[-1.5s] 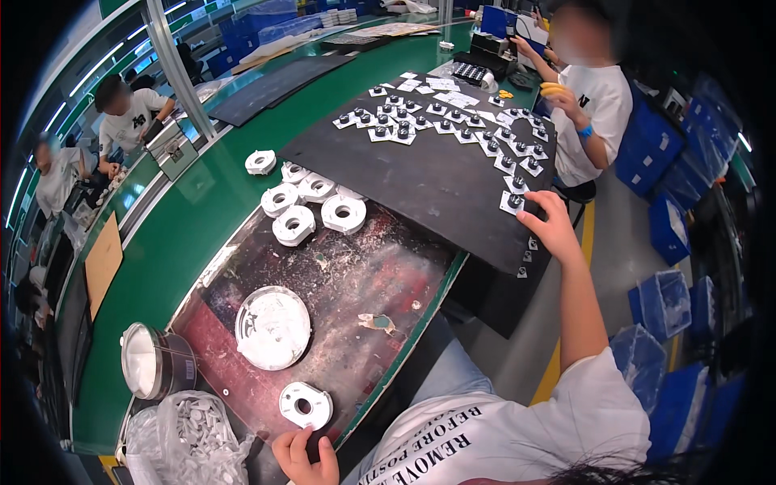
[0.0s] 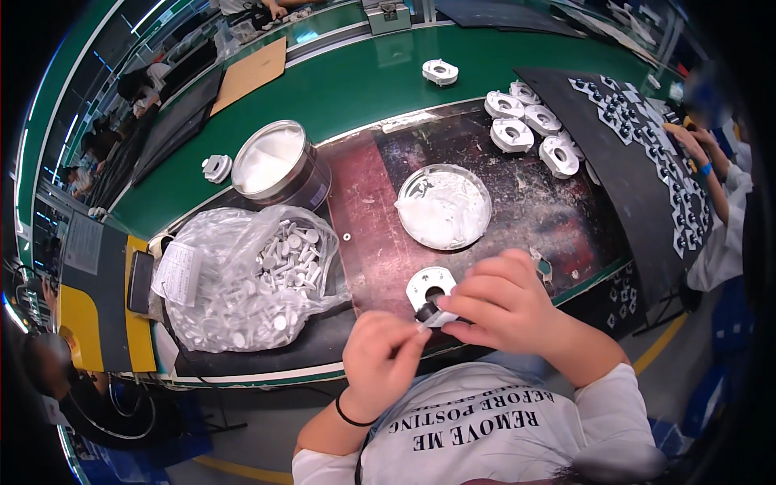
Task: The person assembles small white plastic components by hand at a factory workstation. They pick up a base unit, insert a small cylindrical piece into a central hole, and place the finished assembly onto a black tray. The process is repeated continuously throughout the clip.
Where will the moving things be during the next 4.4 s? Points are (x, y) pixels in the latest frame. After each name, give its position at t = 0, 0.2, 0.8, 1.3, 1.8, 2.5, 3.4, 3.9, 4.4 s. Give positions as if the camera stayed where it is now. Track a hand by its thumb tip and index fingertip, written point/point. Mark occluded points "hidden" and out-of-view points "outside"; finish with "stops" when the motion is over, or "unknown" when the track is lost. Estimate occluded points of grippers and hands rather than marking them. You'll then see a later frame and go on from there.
white plastic housing: (432, 291) (432, 291) (432, 291) (432, 291) (430, 300) (430, 300) (419, 296) stops
square board with black lens: (433, 314) (453, 337) (456, 331) (468, 343) (426, 297) (427, 298) (417, 292) stops
white plastic housing: (440, 72) (440, 72) (440, 72) (440, 72) (440, 72) (440, 72) (317, 110) (448, 126) (450, 128)
left hand: (424, 334)/(417, 325) (434, 360)/(447, 357) (436, 356)/(446, 352) (442, 357)/(452, 356) (452, 337)/(399, 265) (446, 332)/(396, 264) (436, 327)/(384, 273) (423, 336)/(376, 275) (313, 244)/(309, 235)
right hand: (459, 331)/(445, 306) (474, 333)/(475, 329) (494, 334)/(478, 311) (499, 334)/(448, 317) (453, 319)/(433, 302) (455, 322)/(437, 306) (328, 133)/(324, 114) (472, 151)/(456, 127) (495, 243)/(471, 210)

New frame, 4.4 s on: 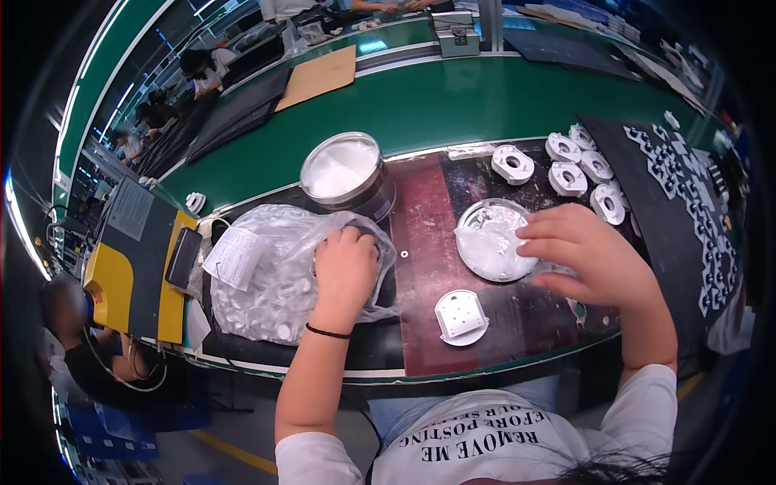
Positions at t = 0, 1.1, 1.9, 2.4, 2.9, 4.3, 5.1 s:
white peg with round head: hidden (544, 242) (546, 240) (485, 297) (465, 290) (469, 291) (477, 289)
left hand: (369, 254)/(367, 245) (410, 321)/(410, 304) (413, 332)/(408, 310) (466, 353)/(423, 282) unknown
right hand: (542, 281)/(527, 248) (549, 254)/(548, 244) (552, 245)/(551, 237) (488, 306)/(484, 291) (464, 301)/(463, 291) (469, 301)/(465, 287) (474, 300)/(469, 288)

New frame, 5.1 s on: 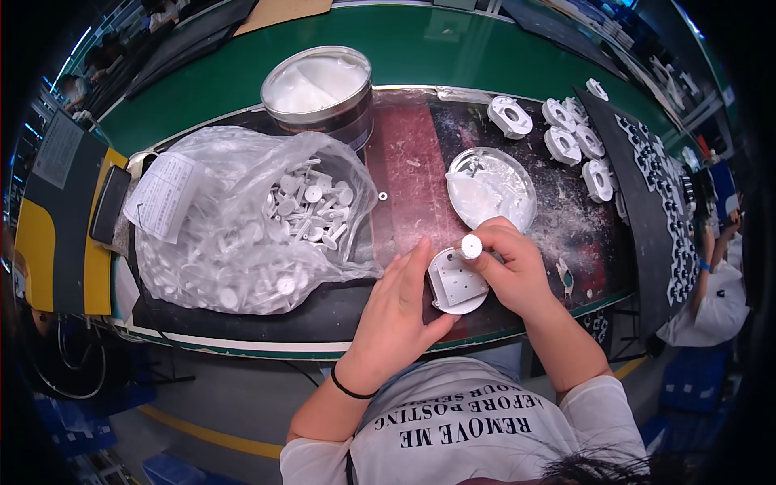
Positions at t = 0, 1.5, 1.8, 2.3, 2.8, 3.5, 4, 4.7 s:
white plastic housing: (457, 283) (457, 282) (457, 282) (459, 289) (474, 301) (476, 292) (466, 100) (390, 66)
square board with black lens: (460, 283) (459, 282) (460, 282) (460, 286) (480, 295) (483, 290) (468, 91) (393, 62)
white peg with round head: (470, 246) (467, 247) (468, 250) (468, 248) (490, 241) (478, 258) (453, 70) (376, 53)
left hand: (453, 313)/(426, 236) (451, 312)/(425, 235) (452, 313)/(429, 237) (455, 320)/(430, 234) (471, 337)/(443, 244) (473, 330)/(447, 245) (485, 129)/(435, 49) (420, 74)/(374, 29)
right hand: (466, 259)/(460, 244) (463, 260)/(461, 246) (464, 257)/(462, 248) (463, 262)/(458, 247) (484, 256)/(467, 249) (515, 274)/(500, 248) (555, 296)/(553, 287) (549, 319)/(549, 310)

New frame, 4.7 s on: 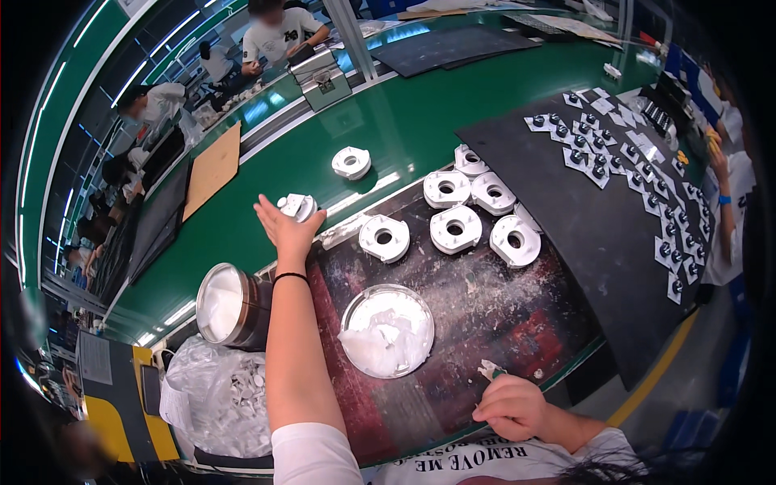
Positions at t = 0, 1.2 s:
white plastic housing: (298, 209) (251, 256)
square board with black lens: (298, 204) (251, 252)
white plastic housing: (350, 161) (402, 437)
white peg with round head: (283, 202) (238, 251)
left hand: (317, 211)/(260, 194) (412, 447)/(386, 403)

